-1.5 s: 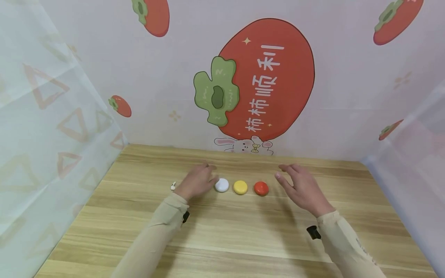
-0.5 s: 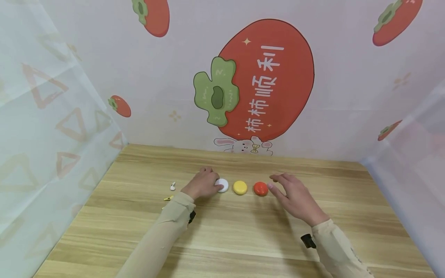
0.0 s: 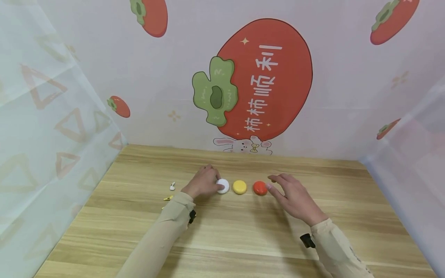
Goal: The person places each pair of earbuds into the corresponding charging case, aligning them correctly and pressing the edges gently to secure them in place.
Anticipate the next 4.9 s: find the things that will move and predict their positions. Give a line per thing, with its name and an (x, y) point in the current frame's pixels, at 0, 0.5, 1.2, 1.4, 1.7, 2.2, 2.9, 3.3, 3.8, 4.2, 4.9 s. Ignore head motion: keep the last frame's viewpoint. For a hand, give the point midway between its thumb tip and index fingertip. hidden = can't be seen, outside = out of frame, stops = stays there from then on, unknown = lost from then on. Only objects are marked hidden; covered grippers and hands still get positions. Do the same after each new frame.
white round charging case: (222, 186) (224, 186) (235, 176) (238, 174) (243, 174) (245, 176) (245, 180) (245, 175) (246, 172) stops
left hand: (222, 185) (223, 183) (232, 174) (235, 172) (240, 171) (242, 173) (242, 181) (242, 177) (243, 175) stops
right hand: (268, 183) (267, 184) (256, 185) (250, 184) (245, 183) (246, 184) (247, 186) (248, 181) (249, 178) (249, 178) (249, 174)

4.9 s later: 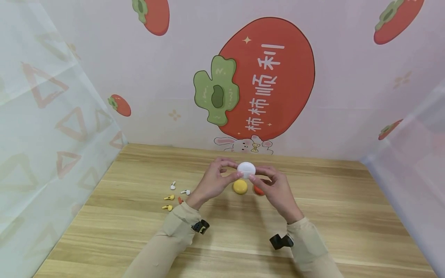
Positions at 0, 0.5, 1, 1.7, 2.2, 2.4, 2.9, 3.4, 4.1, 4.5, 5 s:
left hand: (242, 174) (243, 174) (243, 174) (244, 175) (244, 174) (245, 174) (247, 171) (247, 171) (245, 169) (241, 165) (211, 157)

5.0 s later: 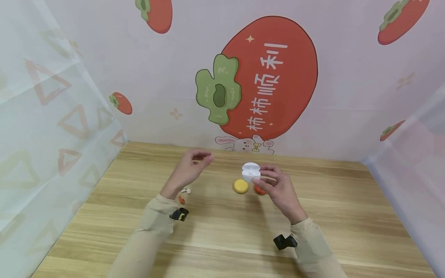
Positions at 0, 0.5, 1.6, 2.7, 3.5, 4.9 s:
white earbud: (174, 185) (174, 185) (175, 182) (186, 164) (195, 160) (201, 158)
left hand: (212, 156) (190, 164) (172, 185) (187, 164) (195, 161) (200, 158)

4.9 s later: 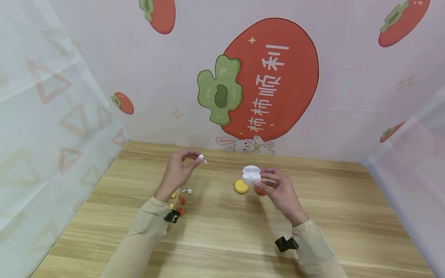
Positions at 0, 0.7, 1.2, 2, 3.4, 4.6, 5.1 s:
white earbud: (202, 158) (211, 158) (219, 160) (235, 165) (246, 171) (246, 174) (246, 174)
left hand: (202, 158) (211, 160) (217, 161) (233, 166) (242, 171) (241, 174) (234, 170)

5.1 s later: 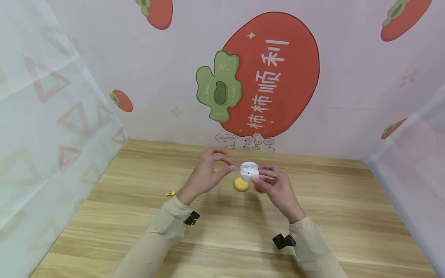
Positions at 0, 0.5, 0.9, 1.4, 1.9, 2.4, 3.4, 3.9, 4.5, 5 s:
white earbud: (187, 189) (187, 189) (187, 189) (188, 188) (189, 187) (190, 184) (197, 178) (202, 176) (212, 171) (220, 168)
left hand: (233, 168) (213, 166) (201, 174) (192, 184) (190, 190) (190, 188) (199, 180) (204, 177) (213, 172) (221, 168)

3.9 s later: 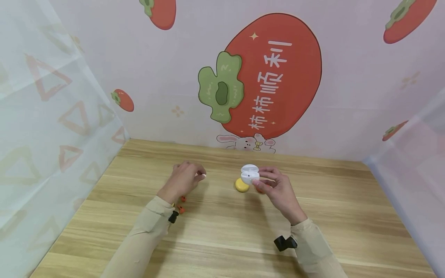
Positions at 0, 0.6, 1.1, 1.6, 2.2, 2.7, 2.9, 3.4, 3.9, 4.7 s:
white earbud: (204, 176) (213, 171) (222, 169) (232, 168) (244, 169) (247, 172) (247, 172) (248, 175) stops
left hand: (204, 177) (215, 172) (222, 169) (232, 167) (243, 170) (246, 174) (246, 174) (248, 178) (248, 177) (243, 166)

